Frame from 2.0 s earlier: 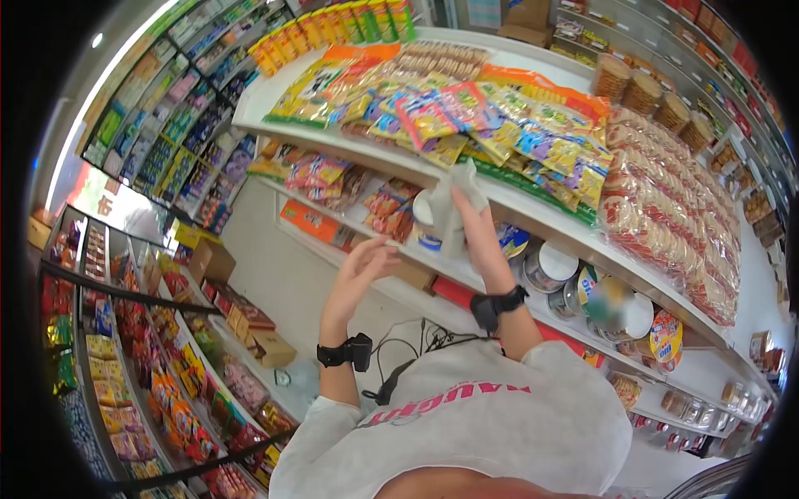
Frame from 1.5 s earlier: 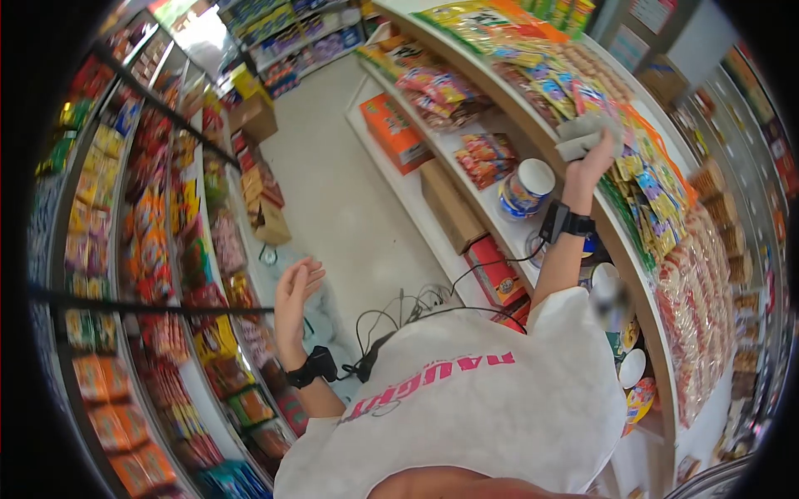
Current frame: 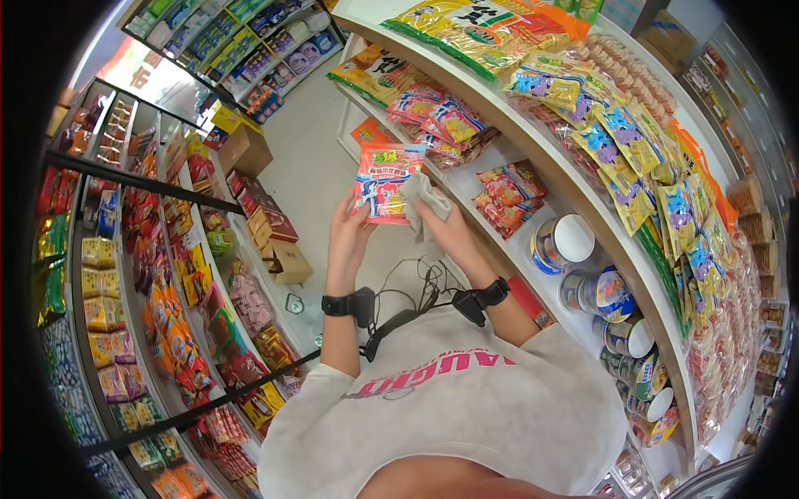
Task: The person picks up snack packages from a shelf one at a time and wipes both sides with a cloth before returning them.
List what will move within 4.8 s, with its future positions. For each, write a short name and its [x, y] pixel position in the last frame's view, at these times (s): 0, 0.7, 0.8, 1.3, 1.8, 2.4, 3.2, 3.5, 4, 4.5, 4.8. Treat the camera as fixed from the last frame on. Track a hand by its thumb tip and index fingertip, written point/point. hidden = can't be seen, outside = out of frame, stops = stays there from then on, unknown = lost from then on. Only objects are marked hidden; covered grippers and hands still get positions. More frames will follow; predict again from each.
grey cleaning cloth: [424, 202] [441, 136] [442, 128] [453, 156] [449, 199] [303, 341] [277, 490] outside outside [265, 498] [264, 470]
pink snack packets: [390, 182] [431, 106] [427, 103] [441, 107] [423, 115] hidden hidden hidden hidden hidden hidden
pink snack packet: hidden hidden hidden hidden hidden hidden hidden outside outside outside [285, 496]
left hand: [366, 204]/[364, 188] [428, 110]/[408, 91] [429, 108]/[400, 83] [445, 115]/[438, 94] [314, 156]/[353, 135] [254, 421]/[254, 409] outside outside outside outside outside/[286, 498]
right hand: [418, 200]/[414, 190] [434, 128]/[441, 123] [439, 120]/[446, 114] [450, 148]/[454, 150] [462, 185]/[455, 175] [290, 337]/[288, 328] [272, 491]/[275, 487] outside outside outside/[264, 498] [258, 472]/[259, 465]

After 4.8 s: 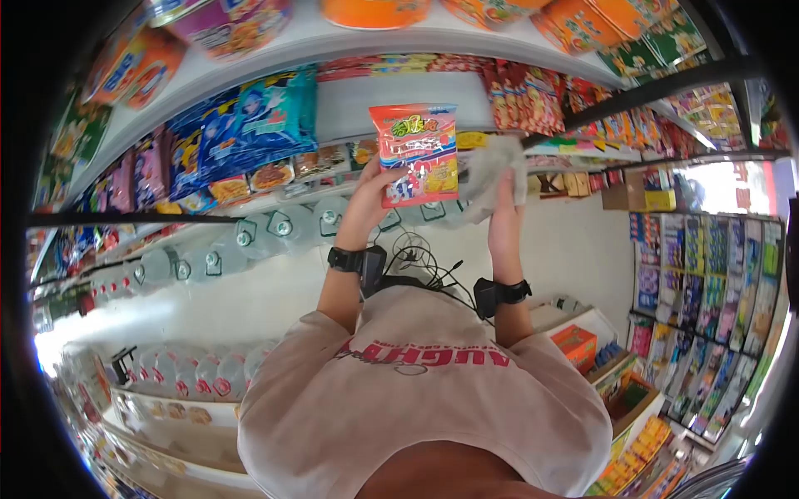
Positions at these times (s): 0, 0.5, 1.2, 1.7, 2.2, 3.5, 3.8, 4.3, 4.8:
grey cleaning cloth: [492, 172] [531, 279] [579, 332] [571, 375] [537, 378] [579, 390] [591, 387] [566, 384] [559, 397]
pink snack packet: [417, 153] [501, 245] [558, 372] [522, 384] [553, 331] [542, 397] [545, 399] [548, 362] [576, 355]
left hand: [401, 162]/[406, 146] [505, 241]/[501, 215] [564, 382]/[571, 351] [564, 363]/[561, 337] [533, 332]/[553, 325] [568, 393]/[584, 362] [569, 399]/[577, 374] [556, 350]/[564, 339] [578, 369]/[581, 350]
right hand: [505, 174]/[499, 165] [513, 274]/[506, 260] [583, 343]/[572, 329] [559, 384]/[575, 366] [515, 392]/[534, 375] [572, 398]/[595, 375] [582, 397]/[600, 379] [566, 390]/[569, 361] [542, 400]/[572, 390]

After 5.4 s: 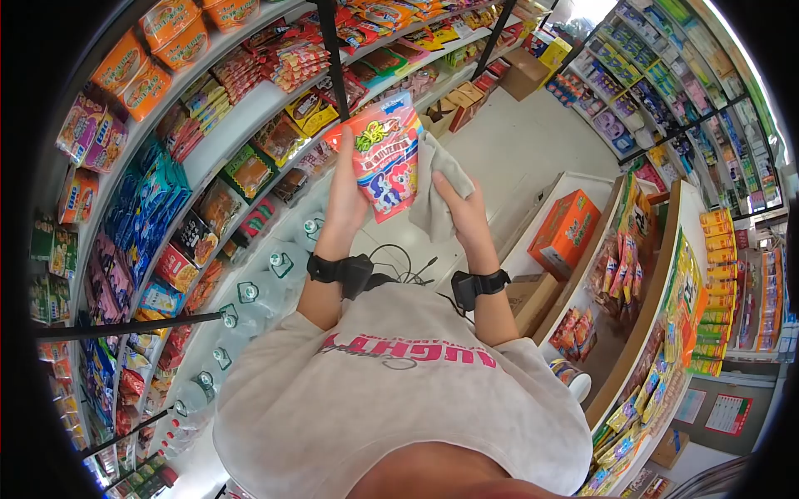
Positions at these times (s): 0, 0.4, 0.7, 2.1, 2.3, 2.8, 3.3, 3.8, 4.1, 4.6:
grey cleaning cloth: [441, 181] [437, 168] [374, 199] [359, 182] [368, 184] [518, 218] [555, 284] [585, 307] [587, 276] [608, 228]
pink snack packet: [383, 155] [396, 120] [381, 141] [300, 165] [323, 157] [443, 175] [566, 259] [604, 284] [607, 257] [626, 213]
left hand: [345, 131]/[373, 126] [376, 151]/[364, 137] [349, 143]/[366, 141] [282, 172]/[291, 168] [311, 165]/[324, 163] [430, 158]/[438, 155] [547, 251]/[544, 245] [581, 272]/[577, 263] [587, 240]/[581, 236] [610, 203]/[605, 203]
right hand: [438, 172]/[432, 165] [437, 174]/[443, 158] [381, 214]/[367, 184] [339, 182]/[350, 168] [360, 206]/[359, 172] [500, 225]/[507, 208] [557, 279]/[552, 270] [596, 300]/[592, 295] [599, 271]/[597, 268] [620, 227]/[620, 230]

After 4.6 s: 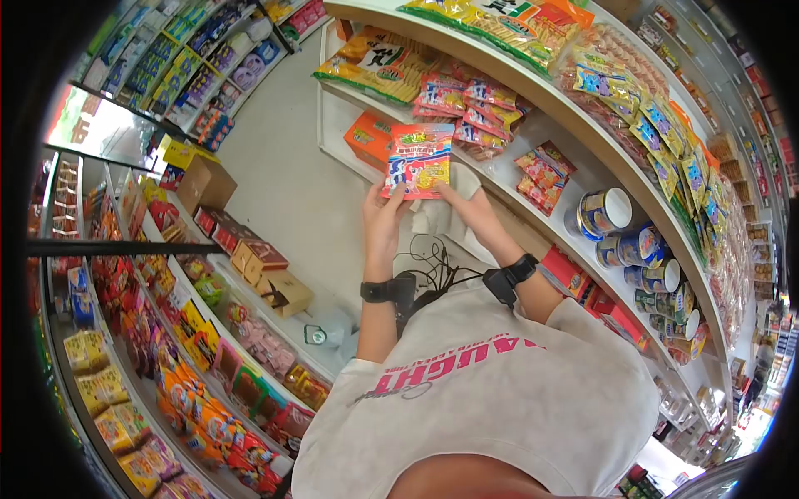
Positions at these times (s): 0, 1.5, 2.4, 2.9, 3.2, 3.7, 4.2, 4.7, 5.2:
grey cleaning cloth: [447, 200] [510, 106] [416, 204] [436, 317] [435, 416] outside outside outside outside
pink snack packet: [419, 161] [485, 106] hidden hidden hidden hidden hidden hidden hidden
left hand: [401, 185]/[395, 178] [412, 95]/[403, 90] [383, 247]/[376, 230] [438, 333]/[428, 322] [437, 432]/[430, 426] outside outside outside outside
right hand: [445, 180]/[443, 165] [502, 102]/[512, 94] [427, 188]/[414, 182] [444, 322]/[438, 319] [446, 412]/[439, 408] outside outside outside outside

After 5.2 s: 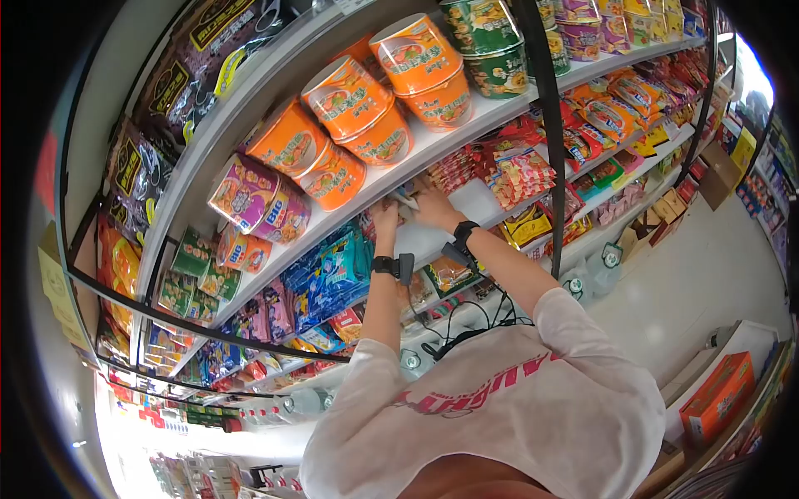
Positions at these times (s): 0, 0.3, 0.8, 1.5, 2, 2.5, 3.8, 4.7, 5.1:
grey cleaning cloth: [407, 198] [405, 200] [457, 252] [468, 356] [546, 354] [634, 390] [516, 455] [504, 477] [486, 496]
yellow snack packet: hidden hidden [394, 245] [440, 321] [499, 331] [596, 360] [478, 437] [474, 457] [450, 475]
left hand: [392, 204]/[388, 192] [380, 201]/[383, 200] [392, 244]/[396, 237] [434, 321]/[441, 309] [499, 340]/[497, 317] [599, 367]/[587, 342] [479, 445]/[472, 430] [466, 460]/[466, 448] [448, 481]/[442, 466]
right hand: [412, 209]/[409, 191] [418, 212]/[413, 193] [460, 246]/[457, 231] [462, 335]/[466, 335] [538, 361]/[542, 344] [651, 377]/[632, 370] [508, 455]/[515, 441] [493, 478]/[495, 462] outside/[472, 480]

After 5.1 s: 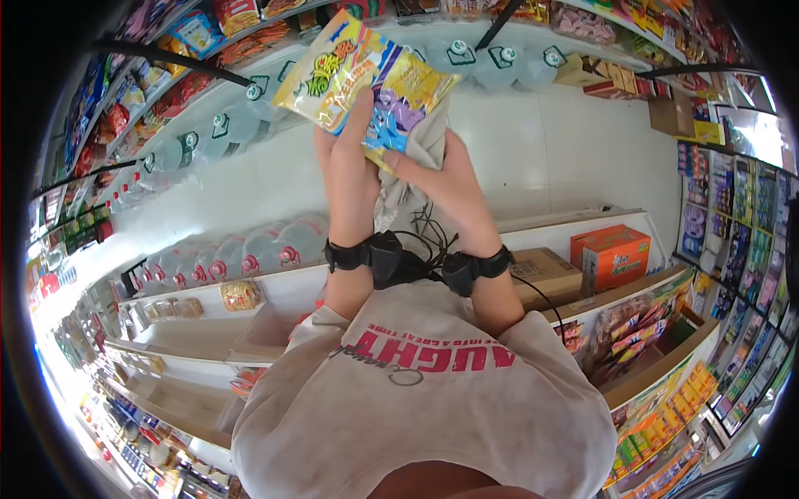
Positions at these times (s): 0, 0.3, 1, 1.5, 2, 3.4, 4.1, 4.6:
grey cleaning cloth: [418, 156] [489, 108] [429, 184] [419, 218] [374, 242] [456, 224] [383, 270] [350, 307]
yellow snack packet: [366, 91] [302, 101] [312, 207] [353, 229] [345, 244] [375, 251] [345, 262] [299, 263]
left hand: [364, 93]/[353, 76] [298, 103]/[289, 80] [282, 212]/[292, 164] [345, 228]/[300, 192] [340, 263]/[342, 193] [334, 229]/[348, 200] [293, 242]/[303, 203] [314, 309]/[290, 225]
right hand: [388, 159]/[395, 123] [520, 98]/[514, 80] [420, 180]/[411, 159] [425, 217]/[412, 172] [364, 260]/[346, 197] [475, 213]/[458, 177] [361, 277]/[367, 225] [339, 309]/[308, 289]

